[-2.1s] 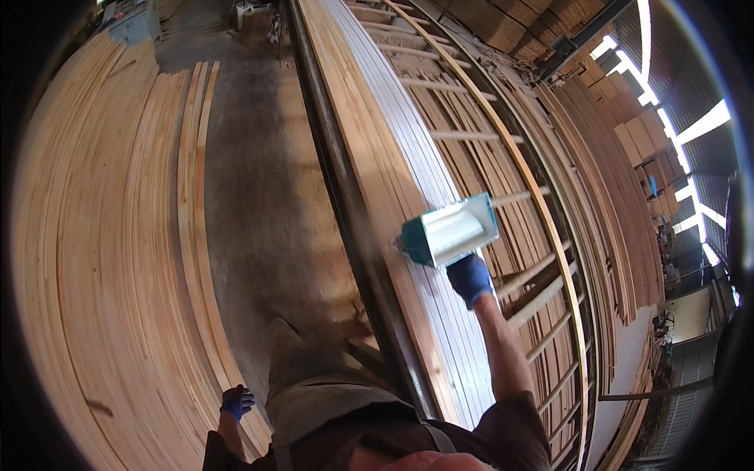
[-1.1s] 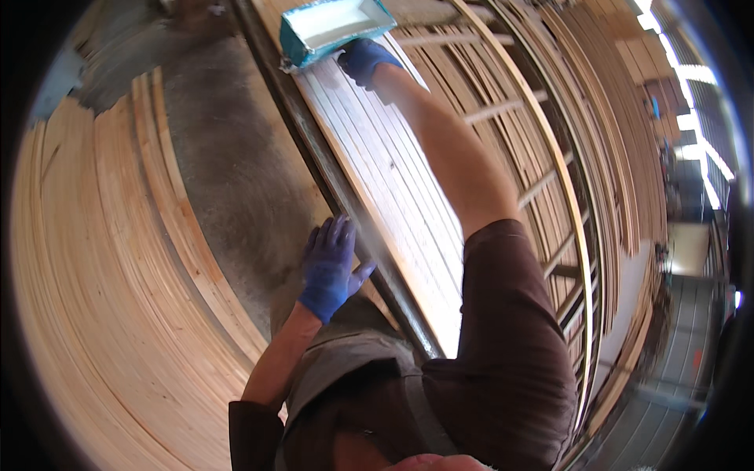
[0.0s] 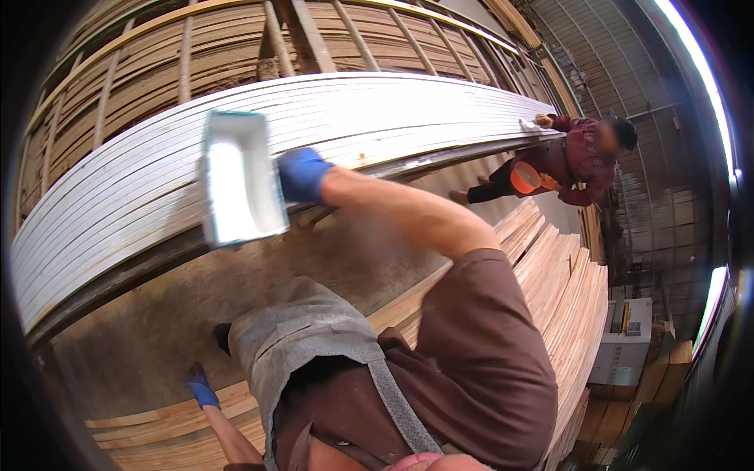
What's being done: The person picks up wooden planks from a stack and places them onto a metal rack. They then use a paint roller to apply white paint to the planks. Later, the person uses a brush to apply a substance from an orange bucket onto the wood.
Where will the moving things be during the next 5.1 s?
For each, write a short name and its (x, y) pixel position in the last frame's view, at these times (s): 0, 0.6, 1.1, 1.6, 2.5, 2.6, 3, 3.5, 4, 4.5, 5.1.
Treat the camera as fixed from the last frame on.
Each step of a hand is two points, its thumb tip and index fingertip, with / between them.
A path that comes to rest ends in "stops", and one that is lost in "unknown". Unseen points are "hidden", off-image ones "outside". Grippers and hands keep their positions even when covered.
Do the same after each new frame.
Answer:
teal glue applicator box: (242, 179) (486, 144) (490, 139) (220, 155) hidden hidden (50, 215) hidden hidden hidden hidden
left hand: (197, 359)/(198, 357) (237, 353)/(241, 353) (297, 348)/(301, 350) (250, 388)/(259, 385) (126, 412)/(130, 412) (123, 413)/(127, 413) (93, 412)/(95, 413) (75, 399)/(79, 399) unknown
right hand: (281, 185)/(286, 182) (503, 157)/(505, 152) (475, 147)/(474, 142) (245, 167)/(239, 161) unknown

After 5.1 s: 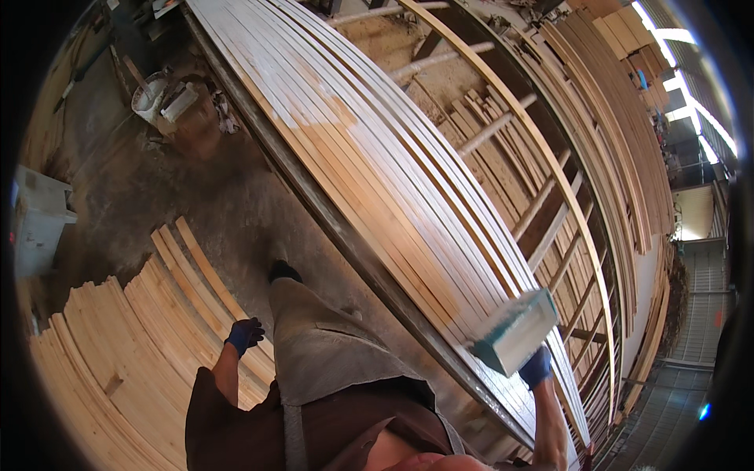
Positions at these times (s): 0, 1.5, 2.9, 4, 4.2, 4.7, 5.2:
teal glue applicator box: (514, 331) (490, 367) (255, 4) (168, 85) (171, 94) (168, 82) (168, 82)
left hand: (255, 319)/(260, 326) (224, 297)/(229, 304) (156, 235)/(162, 239) (111, 242)/(118, 250) (112, 248)/(119, 257) (126, 188)/(134, 198) (163, 153)/(168, 162)
right hand: (512, 351)/(516, 342) (494, 385)/(495, 378) (282, 27)/(286, 27) (186, 111)/(191, 108) (189, 115)/(194, 114) (186, 122)/(191, 123) (304, 7)/(301, 21)

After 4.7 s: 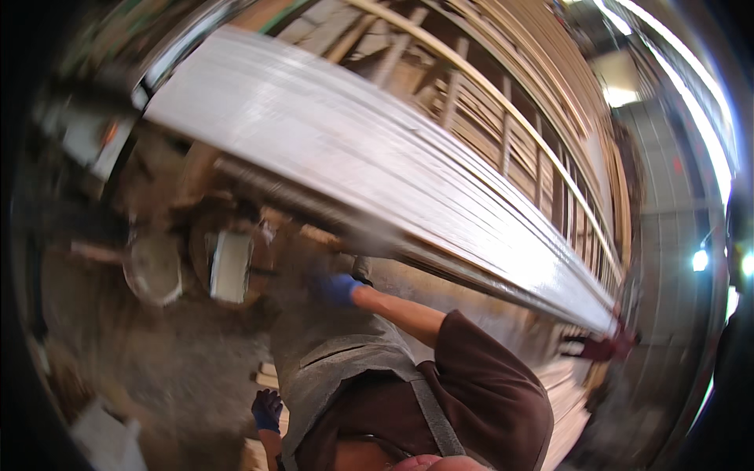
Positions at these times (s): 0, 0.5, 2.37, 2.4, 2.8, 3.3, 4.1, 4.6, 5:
bunch of long white-edged wooden planks: hidden (484, 151) (482, 97) (482, 93) (489, 91) (445, 98) (413, 80) (520, 115) (520, 115)
left hand: (260, 395)/(270, 391) (284, 337)/(291, 337) (278, 319)/(288, 322) (278, 320)/(287, 322) (283, 320)/(291, 322) (286, 308)/(296, 312) (283, 313)/(290, 316) (295, 337)/(301, 340) (285, 324)/(293, 327)
right hand: (317, 300)/(314, 295) (528, 191)/(509, 192) (486, 109)/(477, 108) (487, 107)/(479, 106) (492, 105)/(486, 104) (480, 162)/(468, 164) (473, 134)/(470, 134) (458, 145)/(449, 151) (510, 143)/(500, 140)

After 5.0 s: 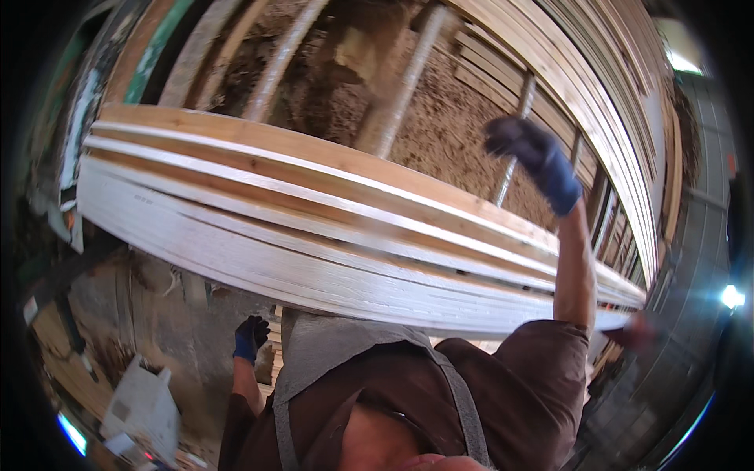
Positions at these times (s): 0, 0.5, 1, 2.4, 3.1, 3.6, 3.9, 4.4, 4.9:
bunch of long white-edged wooden planks: (377, 203) (423, 221) (424, 180) (389, 67) (370, 40) (359, 31) stops
bunch of long white-edged wooden planks: (353, 283) (353, 283) (353, 283) (353, 283) (353, 283) (281, 250) (325, 213) (382, 188) (456, 185)
left hand: (250, 317)/(260, 318) (211, 294)/(222, 296) (250, 252)/(248, 239) (259, 300)/(257, 284) (267, 334)/(273, 323) (284, 301)/(296, 301) (296, 247)/(307, 250) (228, 186)/(271, 173) (238, 137)/(293, 106)
right hand: (499, 145)/(486, 134) (439, 272)/(429, 261) (430, 213)/(433, 216) (460, 167)/(442, 167) (476, 117)/(470, 109) (401, 255)/(387, 245) (432, 205)/(425, 199) (438, 287)/(423, 281) (450, 225)/(439, 207)

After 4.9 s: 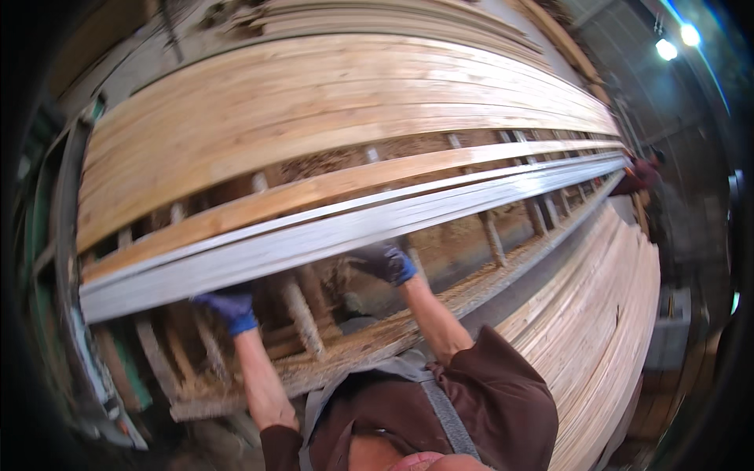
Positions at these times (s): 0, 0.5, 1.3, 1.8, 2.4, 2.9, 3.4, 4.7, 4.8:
bunch of long white-edged wooden planks: (342, 221) (375, 211) (269, 234) (251, 241) (304, 307) (290, 294) (258, 274) (349, 277) (349, 277)
left hand: (190, 298)/(211, 256) (185, 292)/(200, 257) (195, 281)/(213, 246) (198, 281)/(214, 252) (239, 342)/(251, 329) (247, 322)/(255, 313) (252, 322)/(264, 312) (272, 420)/(279, 399) (276, 429)/(281, 410)
right hand: (372, 249)/(355, 244) (369, 244)/(351, 238) (356, 240)/(354, 219) (378, 221)/(359, 212) (399, 291)/(385, 291) (395, 271)/(381, 283) (397, 273)/(383, 280) (370, 254)/(357, 243) (366, 241)/(367, 216)

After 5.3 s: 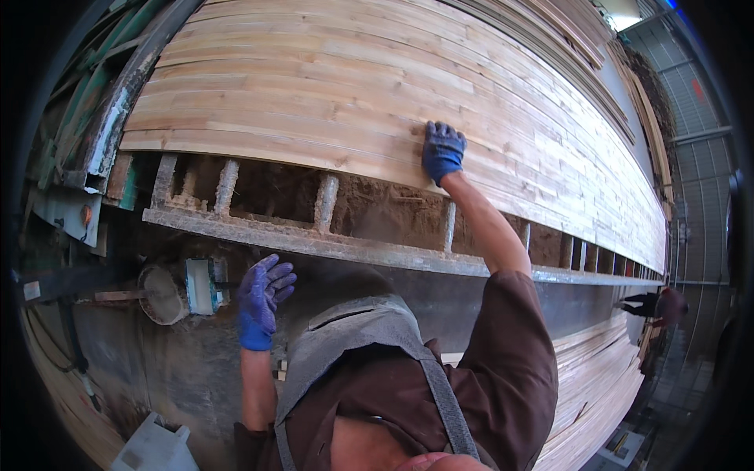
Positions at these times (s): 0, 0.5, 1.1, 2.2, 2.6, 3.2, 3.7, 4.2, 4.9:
left hand: (259, 269)/(273, 259) (384, 289)/(388, 280) (572, 304)/(570, 300) (613, 329)/(611, 323) (630, 326)/(628, 326) (641, 311)/(638, 315) (641, 307)/(638, 308) (625, 289)/(626, 291) (646, 291)/(644, 292)
right hand: (430, 140)/(431, 123) (488, 233)/(500, 216) (564, 322)/(561, 310) (605, 352)/(601, 340) (626, 333)/(625, 327) (641, 322)/(640, 317) (602, 358)/(601, 357) (625, 340)/(623, 339) (624, 329)/(623, 329)

